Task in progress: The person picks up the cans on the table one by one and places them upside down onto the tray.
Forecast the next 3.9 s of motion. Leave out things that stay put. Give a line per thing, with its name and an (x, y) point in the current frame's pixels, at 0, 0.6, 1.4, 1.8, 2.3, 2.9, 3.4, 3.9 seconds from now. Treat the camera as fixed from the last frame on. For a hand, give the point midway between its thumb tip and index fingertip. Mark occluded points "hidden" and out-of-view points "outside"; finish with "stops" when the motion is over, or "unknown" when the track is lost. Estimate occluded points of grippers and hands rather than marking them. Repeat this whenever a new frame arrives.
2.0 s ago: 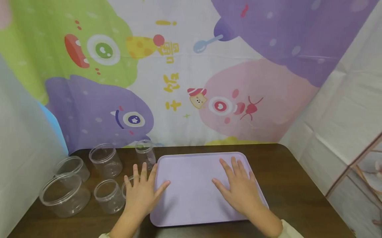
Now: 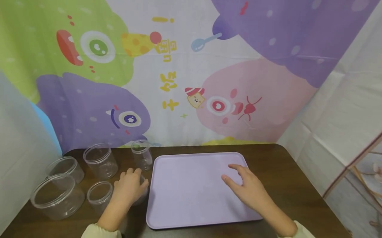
short clear plastic jar: (135, 190) (138, 183) (144, 174) (147, 174) (152, 176) (157, 177) (159, 177) (163, 176)
left hand: (144, 173) (145, 165) (145, 159) (146, 159) (149, 160) (153, 161) (154, 162) (157, 161)

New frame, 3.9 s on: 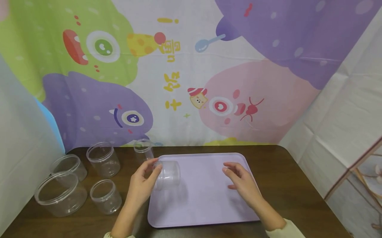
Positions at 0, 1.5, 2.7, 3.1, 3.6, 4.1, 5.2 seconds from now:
short clear plastic jar: (165, 175) (181, 173) (194, 176) (196, 176) (198, 177) stops
left hand: (160, 160) (172, 161) (184, 163) (186, 163) stops
right hand: (220, 163) (216, 163) (209, 161) (208, 162) stops

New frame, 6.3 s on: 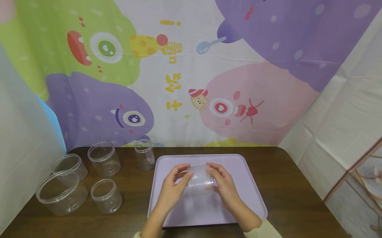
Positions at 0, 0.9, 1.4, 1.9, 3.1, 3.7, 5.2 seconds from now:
short clear plastic jar: (201, 178) (209, 176) (216, 173) (221, 172) (231, 166) (236, 166) (234, 164)
left hand: (190, 166) (171, 165) (157, 164) (138, 163) (117, 172) (114, 176) (114, 178)
right hand: (205, 164) (212, 161) (219, 158) (223, 157) (231, 152) (233, 151) (227, 152)

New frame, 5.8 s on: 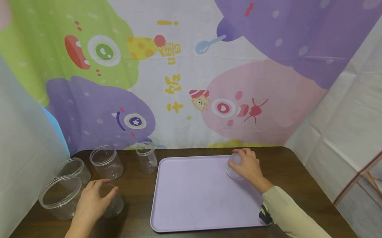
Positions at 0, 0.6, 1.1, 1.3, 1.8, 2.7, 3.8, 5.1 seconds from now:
tall clear plastic jar: (109, 200) (109, 200) (109, 200) (109, 200) (110, 201) (112, 197) (118, 187) (139, 181)
left hand: (116, 182) (117, 181) (117, 181) (117, 181) (117, 182) (114, 177) (113, 171) (126, 169)
right hand: (228, 154) (228, 154) (227, 155) (227, 155) (226, 155) (226, 153) (227, 157) (222, 161)

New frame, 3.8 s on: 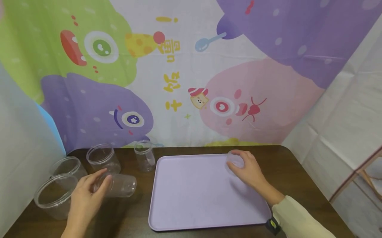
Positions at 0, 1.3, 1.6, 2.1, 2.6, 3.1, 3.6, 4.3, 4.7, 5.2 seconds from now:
tall clear plastic jar: (116, 186) (137, 180) (145, 180) (154, 179) (162, 179) (169, 178) (180, 179) (189, 180) (192, 181) (194, 180)
left hand: (111, 170) (124, 168) (131, 167) (141, 167) (147, 167) (154, 166) (164, 167) (173, 168) (176, 168) (178, 168)
right hand: (226, 156) (221, 159) (220, 160) (218, 161) (216, 162) (213, 163) (209, 163) (203, 165) (201, 166) (201, 167)

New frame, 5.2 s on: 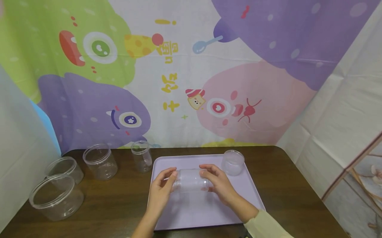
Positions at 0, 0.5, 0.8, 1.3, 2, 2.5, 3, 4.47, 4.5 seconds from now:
tall clear plastic jar: (191, 180) (191, 180) (192, 180) (193, 179) (200, 178) (205, 177) (208, 177) (212, 171) (212, 170)
left hand: (175, 168) (175, 168) (175, 168) (173, 168) (155, 166) (128, 165) (110, 166) (69, 173) (68, 173)
right hand: (197, 167) (197, 167) (197, 167) (199, 166) (205, 164) (207, 163) (206, 165) (205, 160) (205, 159)

